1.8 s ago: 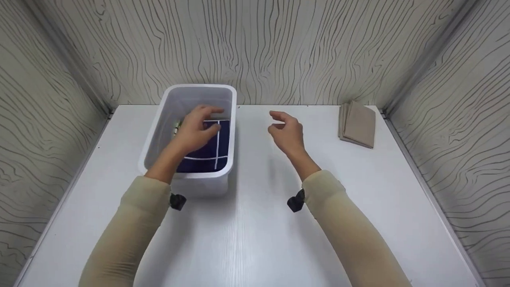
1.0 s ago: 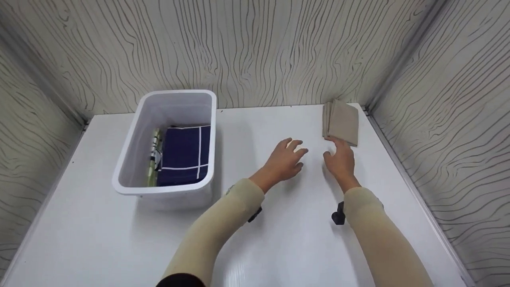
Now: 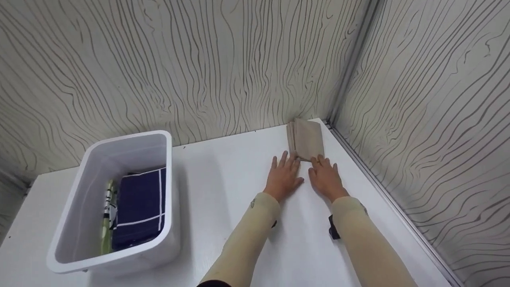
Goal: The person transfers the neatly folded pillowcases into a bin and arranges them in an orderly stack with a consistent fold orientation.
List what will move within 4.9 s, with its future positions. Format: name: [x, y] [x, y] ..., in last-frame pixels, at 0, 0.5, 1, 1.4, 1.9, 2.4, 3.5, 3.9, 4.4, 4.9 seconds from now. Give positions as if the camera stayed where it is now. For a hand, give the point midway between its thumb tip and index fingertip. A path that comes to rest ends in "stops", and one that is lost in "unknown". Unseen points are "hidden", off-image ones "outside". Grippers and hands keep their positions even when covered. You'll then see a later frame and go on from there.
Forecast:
folded beige pillowcase: [306, 140] [304, 143] [297, 149] [285, 156] [274, 163] [266, 168] [251, 180] [246, 185] [240, 192] [241, 194]
left hand: [307, 176] [310, 177] [306, 184] [297, 192] [287, 201] [278, 207] [266, 222] [262, 227] [254, 233] [223, 202]
right hand: [317, 170] [317, 172] [312, 179] [302, 187] [293, 193] [284, 199] [272, 214] [268, 220] [265, 225] [275, 197]

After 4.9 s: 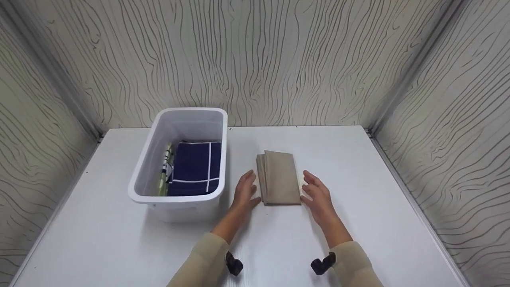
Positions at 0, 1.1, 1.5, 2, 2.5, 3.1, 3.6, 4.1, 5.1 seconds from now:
folded beige pillowcase: [279, 178] [277, 185] [278, 189] [278, 192] [278, 189] [281, 182] [283, 173] [274, 162] [238, 150]
left hand: [262, 181] [262, 183] [265, 187] [274, 189] [275, 194] [279, 187] [279, 178] [268, 168] [230, 157]
right hand: [309, 187] [308, 189] [306, 191] [300, 196] [300, 196] [304, 189] [306, 180] [297, 168] [263, 155]

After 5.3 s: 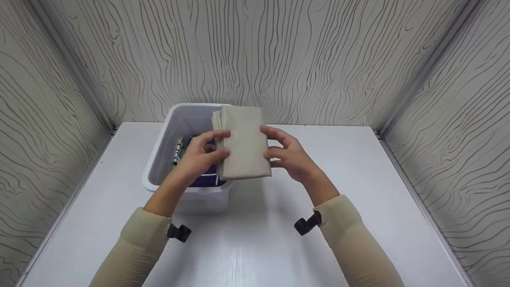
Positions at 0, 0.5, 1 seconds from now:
folded beige pillowcase: [243, 143] [231, 144] hidden
left hand: [235, 150] [223, 148] unknown
right hand: [268, 149] [255, 149] unknown

